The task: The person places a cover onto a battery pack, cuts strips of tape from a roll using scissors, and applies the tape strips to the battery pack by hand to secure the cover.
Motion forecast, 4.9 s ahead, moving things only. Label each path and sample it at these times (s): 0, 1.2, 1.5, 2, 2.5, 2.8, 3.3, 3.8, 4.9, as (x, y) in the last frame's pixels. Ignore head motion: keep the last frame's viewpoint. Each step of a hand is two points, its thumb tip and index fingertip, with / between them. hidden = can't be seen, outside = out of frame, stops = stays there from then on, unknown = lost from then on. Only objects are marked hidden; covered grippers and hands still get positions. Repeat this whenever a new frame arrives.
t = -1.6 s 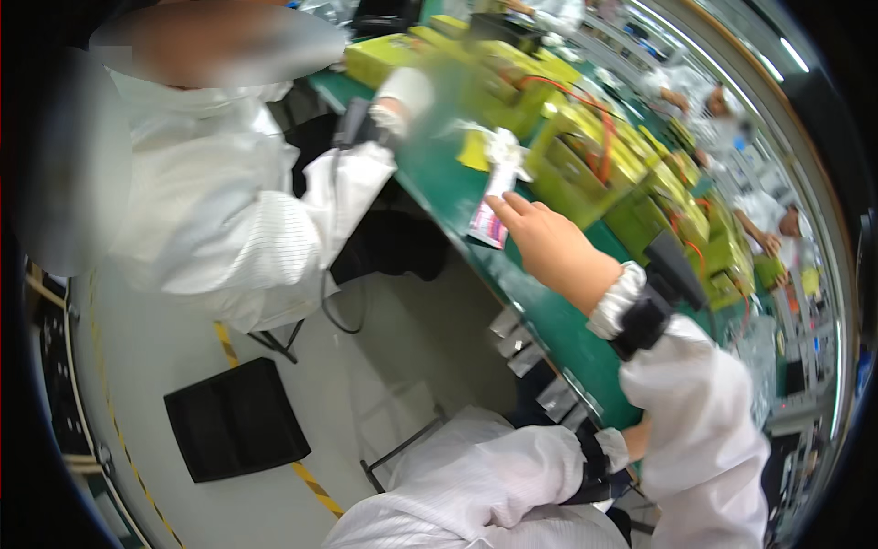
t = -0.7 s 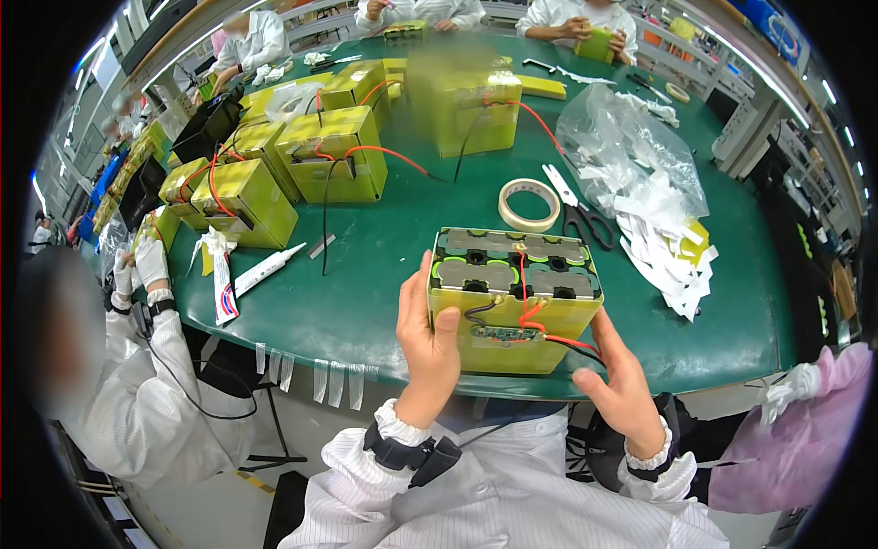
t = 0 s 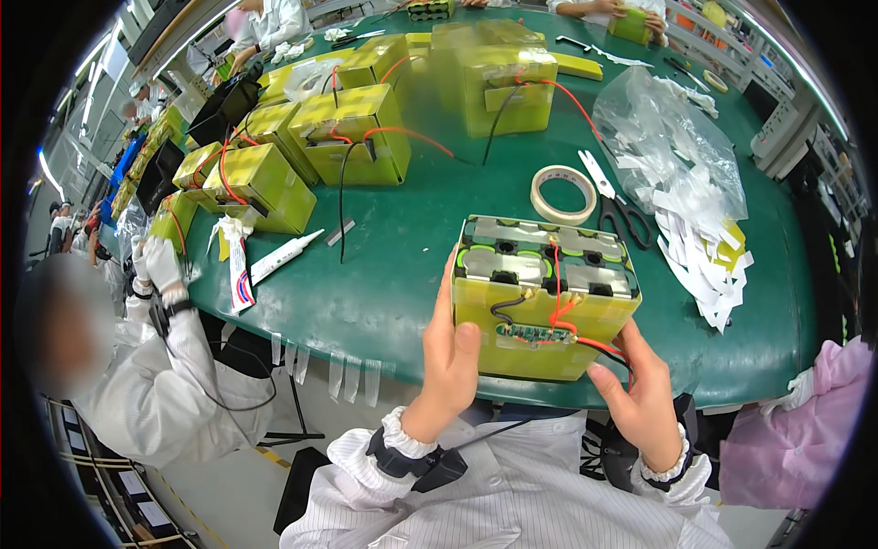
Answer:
yellow battery pack with red and black wires: (543, 296) (542, 307) (530, 278) (514, 266) stops
left hand: (469, 318)/(455, 261) (411, 358)/(451, 291) (399, 339)/(442, 266) (346, 325)/(332, 286) (128, 436)/(117, 391) unknown
right hand: (593, 370)/(617, 308) (626, 412)/(617, 323) (578, 398)/(603, 283) (672, 365)/(663, 287) (625, 499)/(611, 397) (396, 543)/(370, 508) (678, 475)/(677, 462) unknown

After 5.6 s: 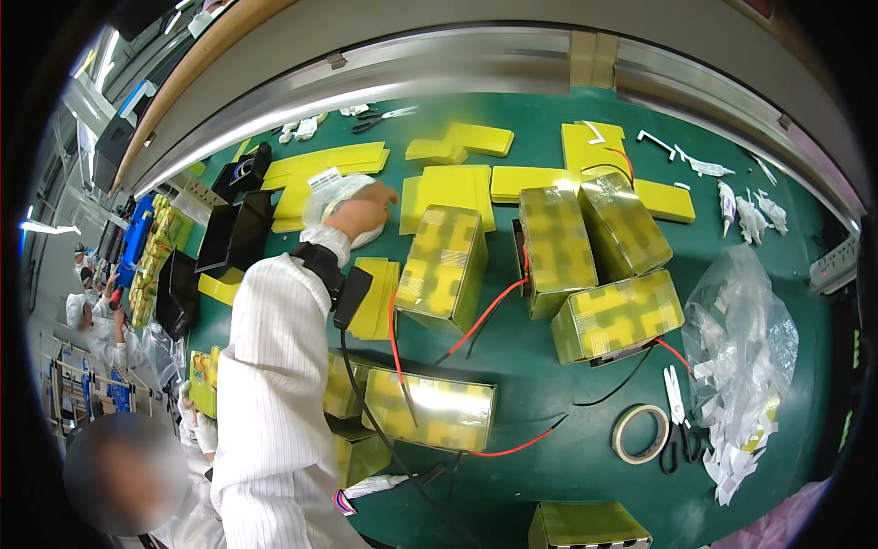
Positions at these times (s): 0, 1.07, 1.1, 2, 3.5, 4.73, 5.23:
thin yellow cover sheet: (370, 298) (370, 298) (384, 300) (375, 293) outside (642, 519) (620, 535)
left hand: (394, 209)/(397, 200) (381, 283)/(353, 282) (379, 279)/(351, 280) (372, 269)/(349, 268) outside outside (567, 543)/outside

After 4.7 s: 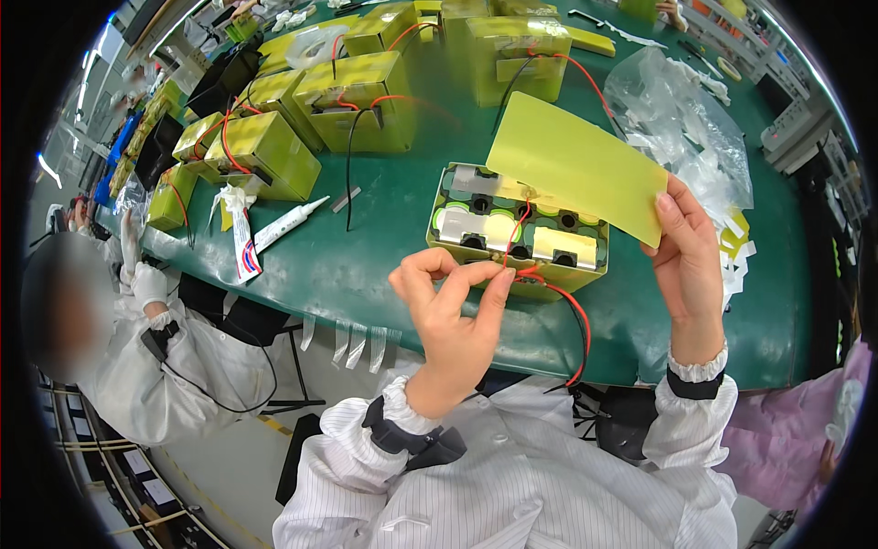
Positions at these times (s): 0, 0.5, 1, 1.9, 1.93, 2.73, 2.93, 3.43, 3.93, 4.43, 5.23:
thin yellow cover sheet: (579, 167) (556, 193) (552, 192) (522, 217) (523, 216) (514, 227) (509, 231) (530, 227) (543, 222) (547, 220) (520, 221)
left hand: (509, 278)/(497, 272) (495, 272)/(489, 267) (511, 283)/(509, 280) (515, 297)/(479, 278) (513, 298)/(478, 277) (490, 294)/(473, 248) (482, 283)/(475, 257) (521, 309)/(503, 254) (536, 312)/(518, 254) (456, 185)/(440, 148) (461, 203)/(469, 174)
right hand: (664, 193)/(646, 173) (644, 196)/(633, 164) (635, 194)/(626, 164) (617, 214)/(622, 183) (619, 217)/(625, 185) (573, 292)/(577, 248) (571, 295)/(576, 255) (594, 289)/(599, 256) (612, 278)/(614, 254) (619, 263)/(613, 251) (609, 256)/(613, 222)

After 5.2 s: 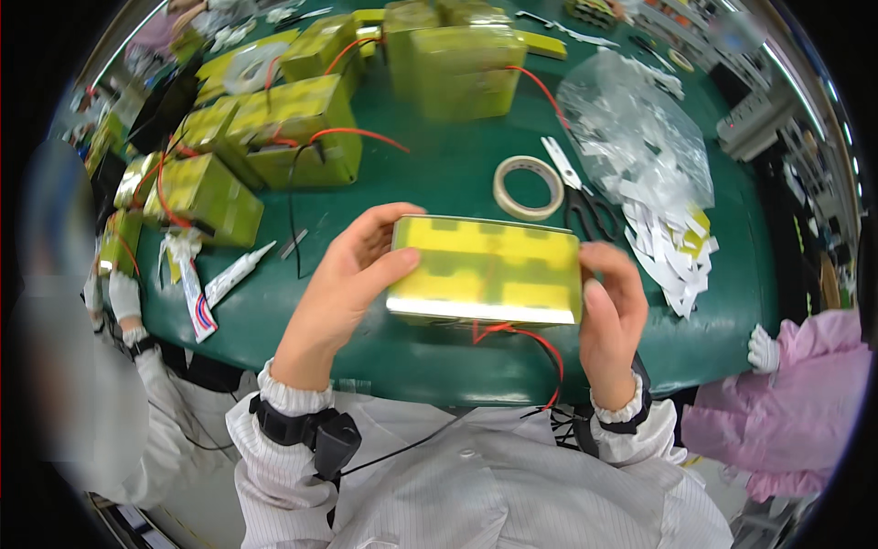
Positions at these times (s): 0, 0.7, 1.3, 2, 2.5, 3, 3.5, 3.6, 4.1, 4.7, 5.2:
thin yellow cover sheet: (484, 269) (484, 269) (483, 273) (465, 280) stops
clear filament tape strip: (347, 402) (347, 402) (347, 402) (347, 402) (347, 402) (347, 402) (342, 405) (424, 499) (474, 444) (420, 321) (483, 395)
left hand: (419, 256)/(424, 218) (401, 252)/(408, 214) (392, 256)/(403, 194) (262, 253)/(311, 218) (165, 424)/(210, 387) (308, 446)/(346, 473) (377, 421)/(381, 425) (411, 456)/(406, 458) (481, 445)/(481, 436) (434, 327)/(469, 344) (467, 387)/(457, 392)
right hand: (579, 293)/(582, 256) (557, 265)/(545, 223) (553, 270)/(561, 215) (636, 251)/(628, 202) (764, 352)/(706, 261) (728, 383)/(701, 379) (642, 411)/(598, 411) (614, 422)/(575, 415) (502, 423)/(514, 398) (453, 269)/(462, 248) (529, 365)/(539, 359)

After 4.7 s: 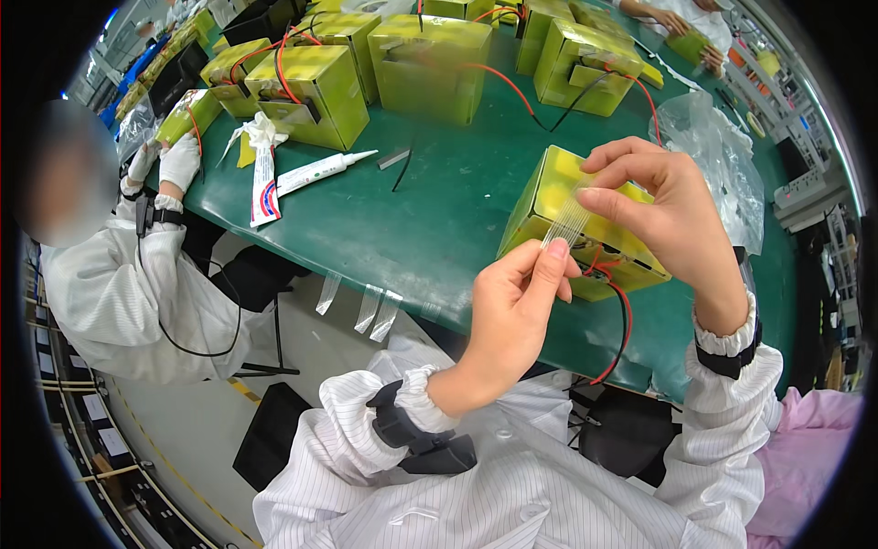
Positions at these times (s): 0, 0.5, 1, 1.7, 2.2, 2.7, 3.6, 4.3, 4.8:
clear filament tape strip: (567, 224) (613, 300) (572, 223) (564, 219) (561, 215) (561, 216) (555, 227) (563, 232) (563, 232)
clear filament tape strip: (386, 316) (386, 316) (386, 316) (386, 316) (386, 316) (386, 316) (386, 316) (384, 318) (529, 459)
left hand: (558, 245)/(572, 279) (571, 312)/(558, 316) (556, 247)/(552, 285) (558, 244)/(569, 268) (555, 245)/(566, 269) (563, 238)/(569, 279) (550, 291)/(555, 247) (402, 345)/(396, 335) (475, 428)/(468, 430)
right hand: (593, 196)/(595, 187) (624, 307)/(639, 299) (615, 202)/(619, 192) (585, 186)/(582, 172) (581, 190)/(583, 181) (573, 187)/(588, 157) (600, 265)/(590, 247) (576, 296)/(599, 227) (586, 412)/(611, 343)

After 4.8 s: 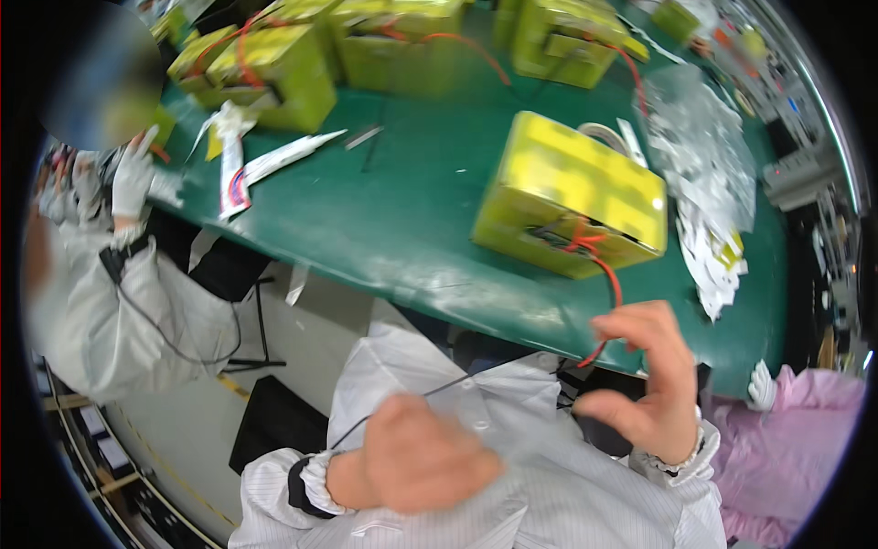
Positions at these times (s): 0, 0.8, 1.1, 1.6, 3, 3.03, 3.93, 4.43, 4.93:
yellow battery pack with red and black wires: (571, 196) (571, 196) (571, 196) (571, 196) (571, 196) (571, 196) (571, 196) (609, 218) (579, 205)
clear filament tape strip: (519, 450) (669, 198) (666, 192) (648, 208) (640, 215) (638, 214) (610, 204) (652, 211) (652, 211)
left hand: (462, 415)/(454, 418) (668, 174)/(628, 173) (662, 171)/(629, 176) (649, 191)/(607, 188) (639, 200)/(608, 193) (638, 200)/(608, 192) (607, 189)/(545, 145) (546, 143)/(528, 85) (514, 146)/(490, 117)
right hand: (579, 399)/(605, 325) (686, 203)/(667, 218) (686, 196)/(670, 209) (658, 206)/(641, 224) (648, 215)/(632, 232) (645, 215)/(630, 232) (609, 211)/(597, 238) (633, 259)/(645, 193) (734, 247)/(696, 209)

